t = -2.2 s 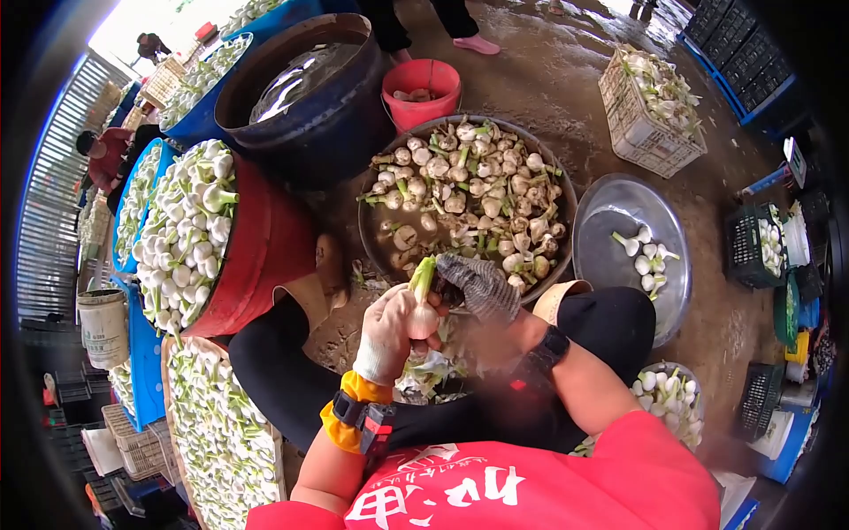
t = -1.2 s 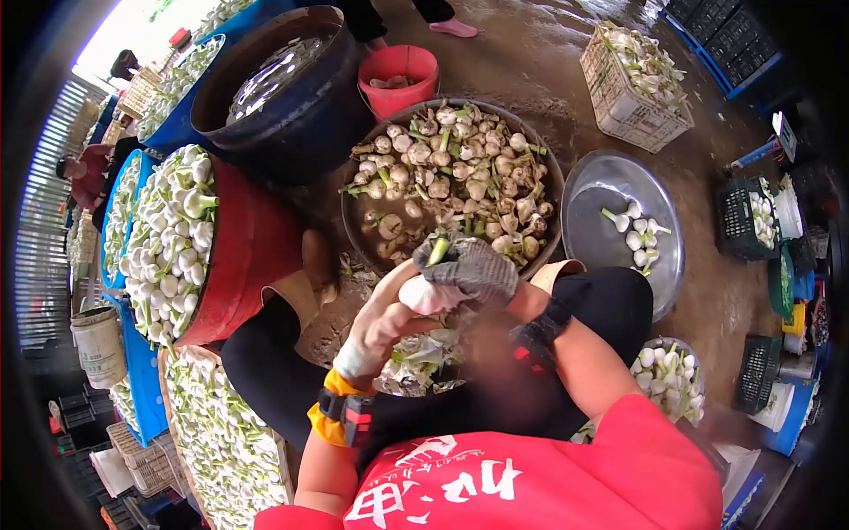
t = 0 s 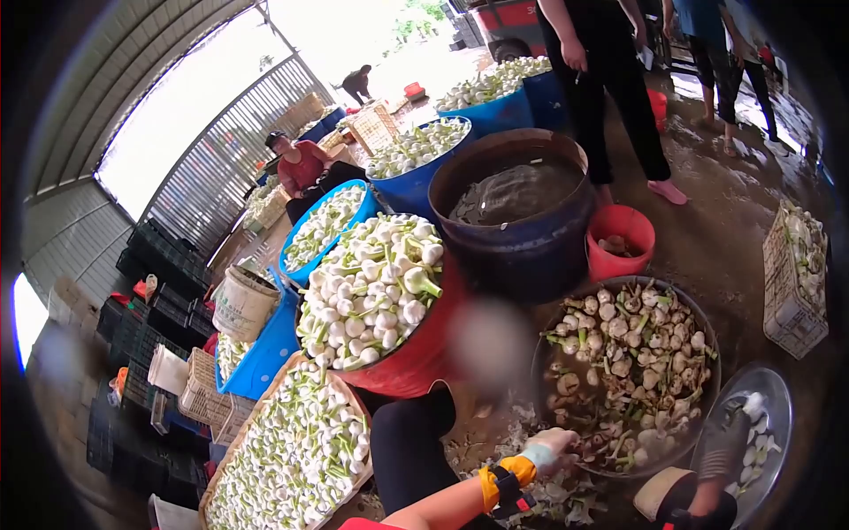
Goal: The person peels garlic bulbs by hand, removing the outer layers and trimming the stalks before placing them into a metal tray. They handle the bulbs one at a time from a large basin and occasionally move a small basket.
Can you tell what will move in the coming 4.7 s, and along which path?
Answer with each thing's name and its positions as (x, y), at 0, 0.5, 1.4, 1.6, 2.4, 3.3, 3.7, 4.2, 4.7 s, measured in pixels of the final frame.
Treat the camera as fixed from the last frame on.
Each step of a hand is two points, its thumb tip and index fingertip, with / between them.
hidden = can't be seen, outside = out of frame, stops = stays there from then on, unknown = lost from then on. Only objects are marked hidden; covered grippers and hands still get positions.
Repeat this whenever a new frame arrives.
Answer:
garlic bulb with green stalk: hidden hidden hidden hidden (578, 445) (568, 444) (562, 457) (565, 466) (568, 477)
left hand: (574, 459)/(577, 436) (563, 445)/(557, 437) (589, 449)/(589, 443) (606, 462)/(608, 453) (566, 415)/(594, 432) (571, 435)/(571, 436) (565, 433)/(566, 444) (564, 431)/(573, 442) (576, 461)/(579, 459)
right hand: (700, 424)/(712, 410) (610, 450)/(619, 439) (596, 453)/(604, 443) (596, 449)/(604, 442) (616, 431)/(620, 422) (589, 456)/(597, 453) (585, 468)/(594, 465) (591, 456)/(603, 457) (599, 455)/(600, 447)

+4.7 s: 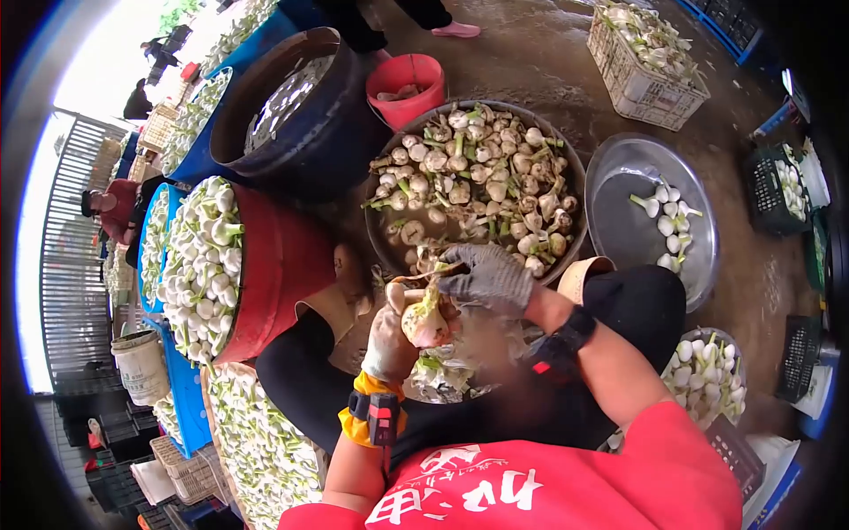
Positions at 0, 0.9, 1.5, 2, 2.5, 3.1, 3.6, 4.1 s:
garlic bulb with green stalk: (424, 322) (451, 306) (448, 330) (450, 308) (498, 224) hidden hidden hidden
garlic bulb with green stalk: (413, 232) (413, 232) (413, 232) (413, 232) (413, 232) (409, 237) (422, 259) (426, 284)
left hand: (414, 302)/(430, 298) (445, 309)/(454, 305) (425, 310)/(452, 305) (424, 297)/(427, 278) (421, 329)/(409, 314) (428, 270)/(422, 258) (405, 245)/(422, 240) (405, 274)/(425, 275)
right hand: (439, 283)/(441, 275) (429, 290)/(454, 270) (432, 284)/(431, 280) (437, 289)/(447, 273) (515, 216)/(520, 209) (487, 333)/(488, 325) (458, 282)/(460, 277) (447, 284)/(449, 278)

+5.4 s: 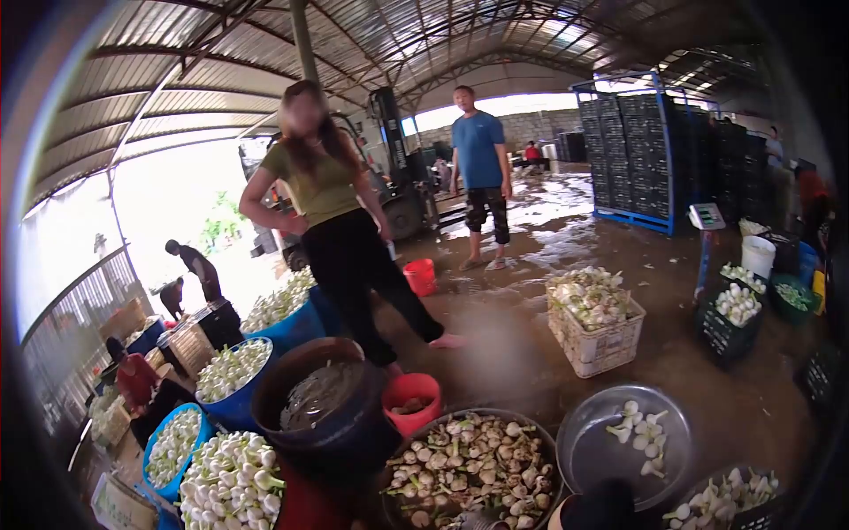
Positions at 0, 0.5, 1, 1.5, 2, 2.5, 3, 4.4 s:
garlic bulb with green stalk: hidden hidden hidden hidden (419, 512) outside (451, 521) outside

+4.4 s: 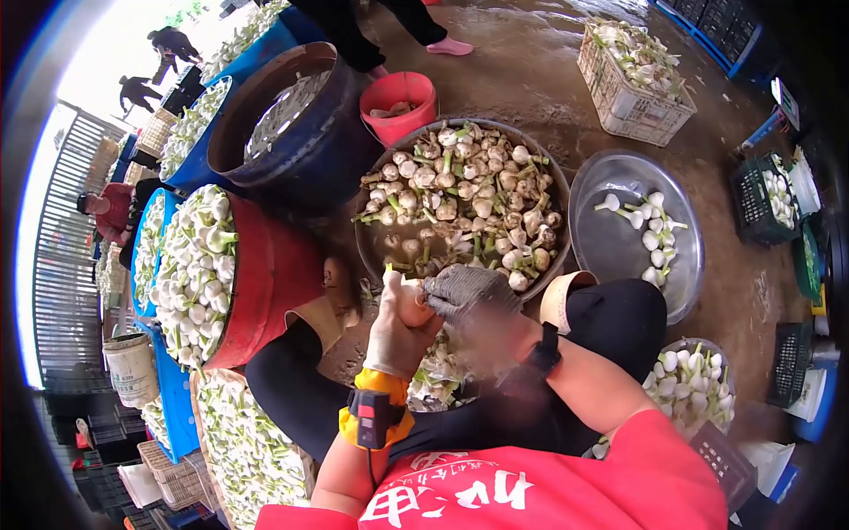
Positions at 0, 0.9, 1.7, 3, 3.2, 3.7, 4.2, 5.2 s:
garlic bulb with green stalk: (414, 302) (422, 321) (584, 203) hidden hidden hidden hidden hidden
garlic bulb with green stalk: hidden hidden hidden (389, 266) (408, 281) (429, 304) (437, 322) (178, 374)
left hand: (385, 277)/(417, 279) (407, 299)/(431, 296) (403, 339)/(403, 324) (364, 255)/(395, 253) (383, 275)/(402, 271) (406, 285)/(436, 294) (425, 305)/(451, 308) (192, 361)/(197, 361)
right hand: (435, 306)/(432, 294) (441, 279)/(444, 281) (569, 198)/(577, 193) (426, 277)/(422, 274) (430, 280)/(424, 269) (440, 261)/(448, 265) (429, 283)/(440, 293) (450, 289)/(455, 284)

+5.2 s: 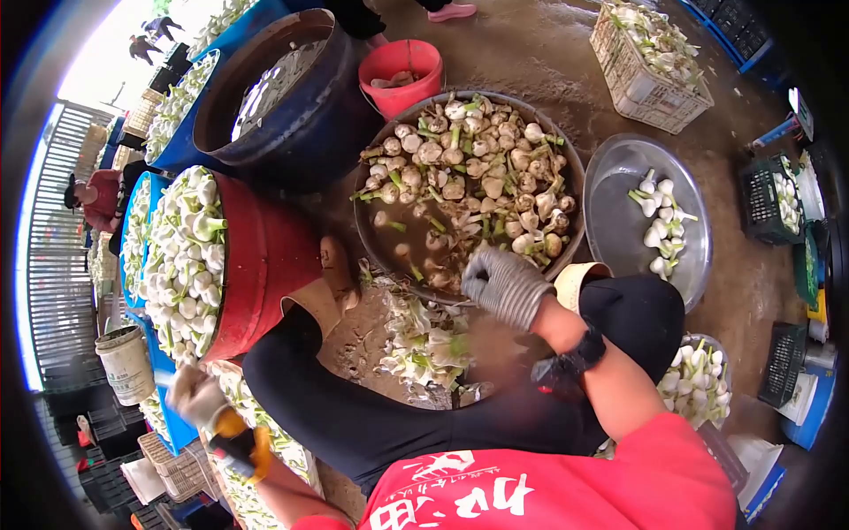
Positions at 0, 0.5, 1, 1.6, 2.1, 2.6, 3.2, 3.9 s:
garlic bulb with green stalk: hidden hidden (421, 243) (443, 298) (448, 308) (459, 335) (471, 282) hidden
left hand: (186, 367)/(191, 365) (400, 267)/(412, 255) (394, 231)/(432, 235) (414, 281)/(437, 287) (443, 298)/(462, 296) (456, 309)/(467, 312) (434, 335)/(410, 298) (273, 277)/(277, 259)
right hand: (468, 288)/(472, 280) (455, 323)/(470, 308) (466, 269)/(465, 263) (453, 293)/(463, 290) (486, 234)/(488, 239) (447, 317)/(455, 298) (493, 246)/(483, 244) (451, 250)/(458, 256)

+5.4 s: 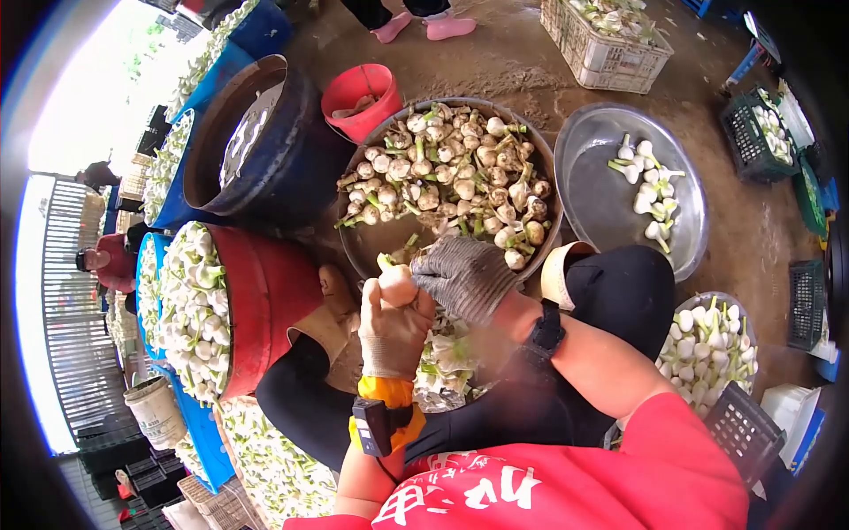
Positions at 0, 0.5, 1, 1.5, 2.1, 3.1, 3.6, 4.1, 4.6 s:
garlic bulb with green stalk: (397, 285) (406, 307) (415, 326) (436, 333) (376, 299) hidden hidden hidden hidden
garlic bulb with green stalk: hidden hidden hidden hidden hidden hidden (401, 263) (382, 314) (402, 312)
left hand: (370, 282)/(392, 269) (371, 292)/(409, 284) (406, 308)/(423, 310) (401, 313)/(408, 305) (385, 310)/(370, 283) (449, 291)/(447, 277) (385, 251)/(403, 248) (345, 305)/(393, 298) (412, 326)/(406, 310)
right hand: (423, 279)/(424, 273) (412, 272)/(435, 267) (403, 296)/(407, 293) (423, 309)/(429, 297) (423, 281)/(430, 267) (428, 314)/(454, 294) (430, 288)/(428, 255) (415, 297)/(408, 286) (417, 298)/(421, 294)

